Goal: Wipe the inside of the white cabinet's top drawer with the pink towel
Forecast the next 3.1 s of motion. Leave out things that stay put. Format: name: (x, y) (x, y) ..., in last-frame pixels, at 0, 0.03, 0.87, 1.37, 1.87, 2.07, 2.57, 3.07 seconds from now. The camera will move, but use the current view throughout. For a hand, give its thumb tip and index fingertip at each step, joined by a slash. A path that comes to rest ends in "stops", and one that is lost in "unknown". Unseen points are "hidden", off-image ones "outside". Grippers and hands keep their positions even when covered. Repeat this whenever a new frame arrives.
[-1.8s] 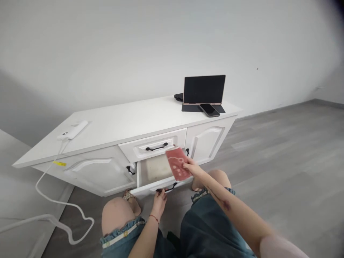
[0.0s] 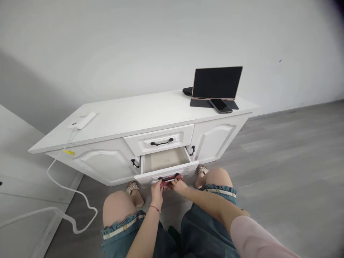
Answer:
pink patterned towel: (169, 181) (170, 181) (169, 175) (194, 172) (183, 185) (182, 197) (183, 189) hidden
white drawer with black handle: (167, 173) (167, 173) (166, 172) (167, 173) (167, 172) (166, 168) (164, 159) (164, 156)
left hand: (163, 178)/(162, 178) (163, 178)/(162, 178) (167, 181)/(165, 179) (166, 179)/(165, 179) (166, 177)/(165, 178) (165, 172)/(164, 174) (163, 161)/(162, 162) (163, 159)/(163, 161)
right hand: (173, 187)/(170, 185) (175, 186)/(173, 185) (170, 181)/(168, 178) (197, 175)/(192, 174) (186, 186)/(183, 187) (186, 193)/(186, 194) (186, 187)/(183, 186) unknown

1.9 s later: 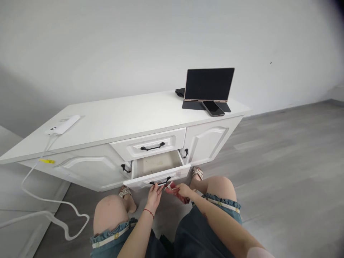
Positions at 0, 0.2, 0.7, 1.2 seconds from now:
pink patterned towel: (175, 191) (173, 204) (174, 197) hidden
white drawer with black handle: (159, 178) (158, 173) (156, 163) (156, 161)
left hand: (158, 183)/(156, 184) (157, 178)/(155, 180) (155, 166)/(154, 167) (155, 164)/(155, 166)
right hand: (178, 192)/(175, 193) (178, 201)/(177, 201) (177, 194)/(174, 194) unknown

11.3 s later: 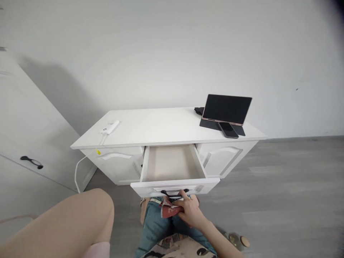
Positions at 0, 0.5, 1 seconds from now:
pink patterned towel: (170, 209) (169, 211) (172, 160)
right hand: (180, 212)/(174, 210) (180, 215)/(173, 212) (176, 160)/(171, 159)

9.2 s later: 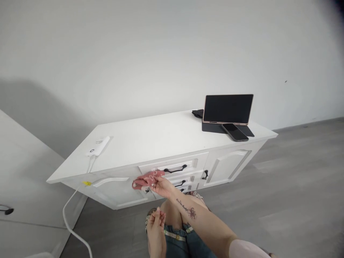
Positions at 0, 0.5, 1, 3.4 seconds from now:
pink patterned towel: hidden (184, 216) outside (164, 195)
white drawer with black handle: (176, 182) (176, 182) (176, 182) (182, 225)
left hand: (160, 209)/(159, 215) (170, 223)/(172, 211) outside/(178, 237) (186, 229)/(182, 227)

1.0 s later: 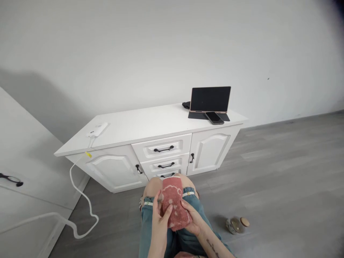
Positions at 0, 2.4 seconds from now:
pink patterned towel: (174, 204) (153, 172)
white drawer with black handle: (166, 164) (167, 194)
left hand: (169, 204)/(159, 191) (171, 197)/(167, 197)
right hand: (179, 200)/(172, 201) (157, 174)/(155, 173)

